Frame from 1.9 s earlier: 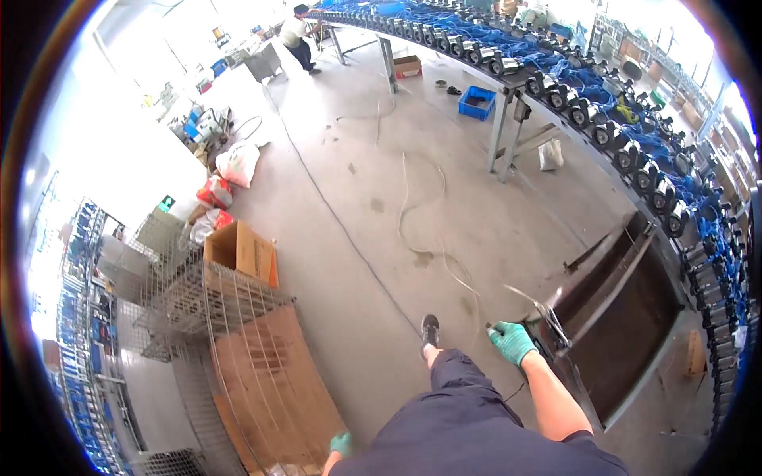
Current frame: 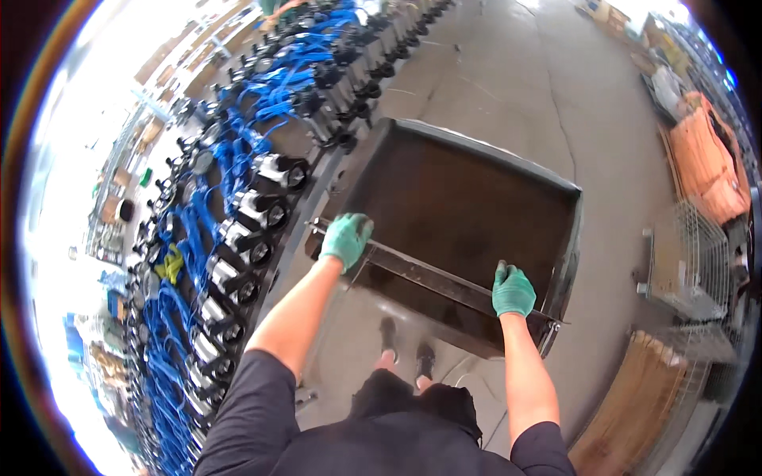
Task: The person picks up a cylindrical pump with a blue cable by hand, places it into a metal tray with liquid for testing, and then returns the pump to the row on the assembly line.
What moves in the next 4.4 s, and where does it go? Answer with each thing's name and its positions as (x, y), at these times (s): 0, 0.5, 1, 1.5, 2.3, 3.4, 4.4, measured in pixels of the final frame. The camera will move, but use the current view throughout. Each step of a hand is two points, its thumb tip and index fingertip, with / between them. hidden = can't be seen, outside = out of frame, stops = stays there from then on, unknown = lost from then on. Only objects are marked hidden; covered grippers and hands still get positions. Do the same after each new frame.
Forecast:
metal test tank cart: (458, 232) (457, 230) (474, 199) (478, 153) (491, 115) (496, 123) (498, 121)
cylindrical pump with blue cable: (319, 119) (319, 119) (319, 119) (319, 119) (319, 119) (319, 119) (464, 100)
left hand: (369, 230)/(364, 227) (386, 210)/(377, 216) (408, 172)/(396, 181) (432, 124)/(423, 132) (449, 90)/(444, 100) (336, 84)/(333, 83) (427, 45)/(436, 59)
right hand: (505, 264)/(509, 276) (502, 265)/(507, 277) (522, 215)/(527, 229) (540, 156)/(546, 170) (547, 117)/(554, 130) (553, 124)/(560, 132) (479, 124)/(475, 120)

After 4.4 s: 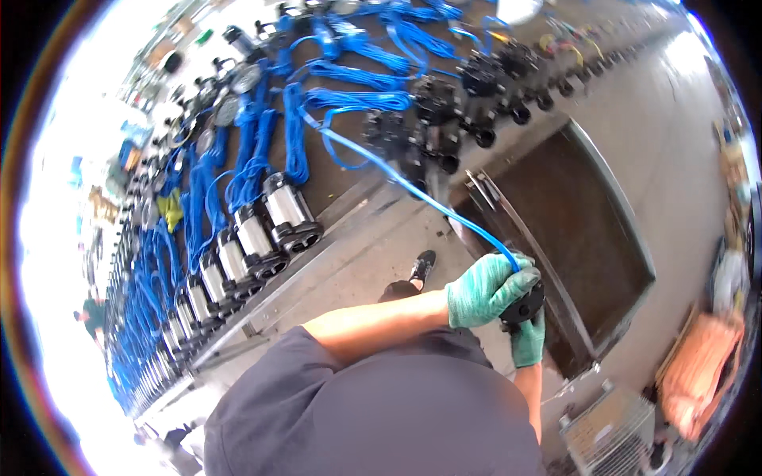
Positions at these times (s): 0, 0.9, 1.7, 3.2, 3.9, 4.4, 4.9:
cylindrical pump with blue cable: (520, 297) (520, 272) (493, 250) (493, 245) (494, 245) (503, 258) (507, 260)
left hand: (526, 274)/(521, 285) (480, 224)/(474, 228) (484, 251)/(486, 222) (490, 253)/(483, 216) (492, 254)/(484, 216) (490, 258)/(486, 232) (494, 260)/(490, 231)
right hand: (518, 308)/(523, 288) (551, 301)/(564, 297) (562, 372)/(564, 377) (551, 312)/(548, 311) (554, 314)/(539, 324) (545, 323)/(548, 314) (553, 320)/(543, 322)

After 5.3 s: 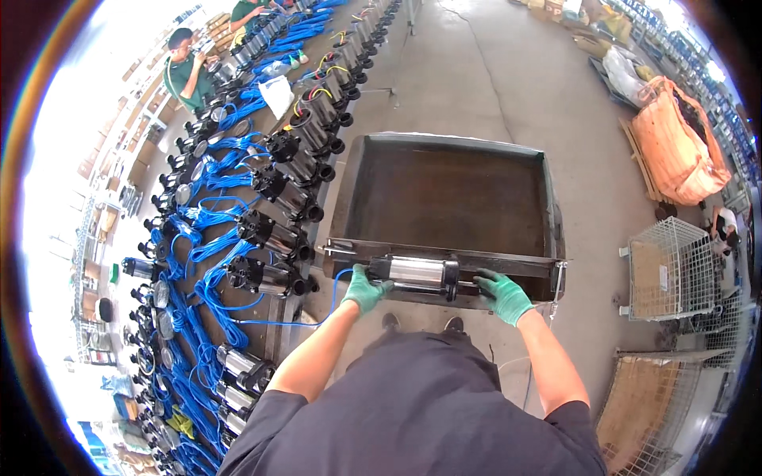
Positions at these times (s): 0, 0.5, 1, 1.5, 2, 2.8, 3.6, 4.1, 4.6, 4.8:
air hose with metal nozzle: (558, 283) (558, 283) (558, 283) (560, 287) (558, 263) (496, 303) (522, 301) (561, 290) (558, 284) (558, 284)
left hand: (395, 284)/(376, 269) (391, 283)/(372, 267) (390, 282)/(372, 264) (383, 282)/(366, 263) (385, 281)/(364, 262) (390, 279)/(368, 266) (388, 279)/(368, 263) (394, 279)/(365, 261) (328, 254)/(334, 242) (329, 253)/(337, 244)
right hand: (485, 290)/(481, 275) (475, 275)/(477, 274) (477, 295)/(478, 286) (543, 301)/(560, 299) (544, 257)/(552, 260) (496, 276)/(490, 280) (518, 285)/(518, 281) (564, 267)/(566, 269) (465, 254)/(471, 245) (446, 251)/(451, 249)

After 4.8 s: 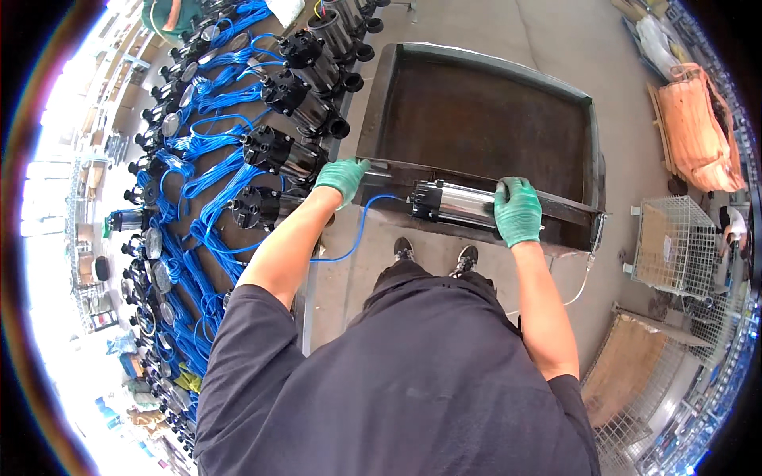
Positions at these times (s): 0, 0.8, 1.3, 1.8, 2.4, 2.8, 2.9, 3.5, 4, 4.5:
metal tube fitting: (375, 174) (392, 193) (395, 193) (396, 195) (402, 194) (392, 191) (379, 190) (392, 190) stops
left hand: (352, 176)/(361, 166) (377, 181)/(382, 186) (385, 200)/(386, 186) (387, 202)/(392, 192) (392, 191)/(393, 191) (378, 195)/(376, 177) (379, 193)/(374, 189) (374, 175)/(375, 185) (376, 194)/(374, 192) (379, 185)/(374, 195)

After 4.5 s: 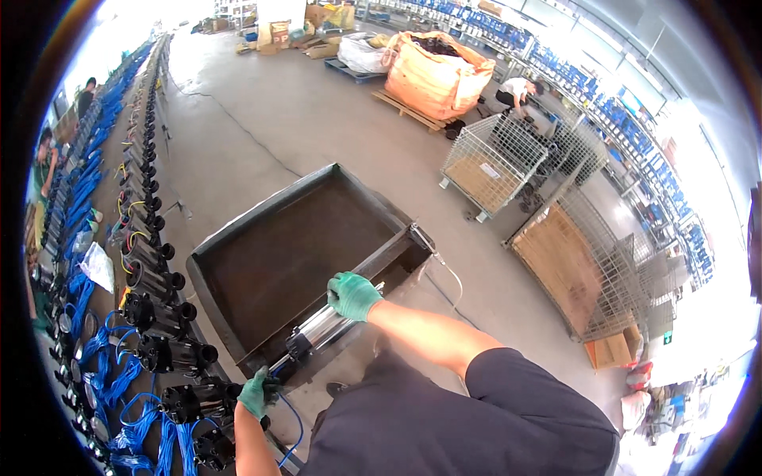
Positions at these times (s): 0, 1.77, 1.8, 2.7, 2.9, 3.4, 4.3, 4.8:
air hose with metal nozzle: (424, 239) (424, 239) (424, 239) (424, 239) (424, 239) (421, 236) (283, 393) (271, 401)
metal tube fitting: (279, 365) (279, 366) (279, 366) (277, 369) (274, 370) (265, 377) (276, 370) (281, 368)
left hand: (268, 371)/(272, 380) (281, 381)/(277, 381) (282, 381)/(277, 380) (267, 371)/(274, 383) (267, 375)/(269, 380) (254, 408)/(260, 409) (239, 375)/(253, 377) (247, 374)/(260, 380)
right hand: (330, 294)/(333, 292) (329, 293)/(333, 292) (330, 293)/(334, 292) (328, 295)/(332, 294) (326, 297)/(330, 296) (416, 251)/(425, 243) (332, 341)/(324, 334) (329, 302)/(328, 299)

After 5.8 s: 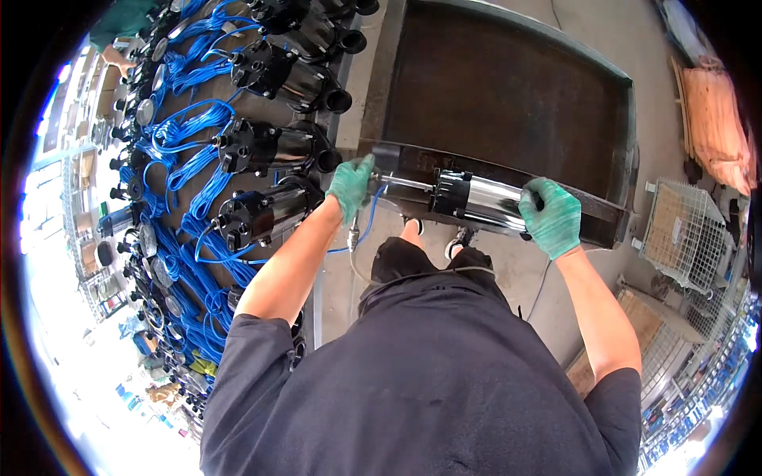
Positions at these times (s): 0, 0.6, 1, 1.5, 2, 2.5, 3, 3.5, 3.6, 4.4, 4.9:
cylindrical pump with blue cable: (486, 203) (505, 210) (505, 210) (505, 210) (492, 209) (566, 207) (545, 132) (513, 124) stops
air hose with metal nozzle: (358, 205) (530, 240) (620, 241) (622, 233) (620, 252) stops
metal tube fitting: (561, 231) (561, 231) (561, 231) (561, 231) hidden hidden hidden hidden hidden (558, 144) (557, 145)
metal tube fitting: (407, 183) (398, 184) (398, 184) (398, 184) (397, 187) (473, 170) (484, 111) (453, 108) (452, 107) (444, 109) (440, 110)
left hand: (372, 155)/(378, 170) (521, 154)/(521, 153) (378, 225)/(366, 223) (380, 247)/(371, 240) (440, 223)/(440, 220) (382, 214)/(384, 204) (421, 116)/(420, 111) (423, 119)/(414, 119) (423, 119)/(414, 121) (415, 118)/(406, 119) (411, 118)/(402, 121)
right hand: (526, 192)/(529, 190) (505, 254)/(517, 227) (608, 264)/(611, 262) (602, 230)/(616, 216) (538, 202)/(543, 186) (618, 190)/(615, 185) (578, 133)/(580, 119) (542, 127)/(546, 108) (540, 126)/(544, 108) (611, 170)/(612, 172) (607, 170)/(607, 177)

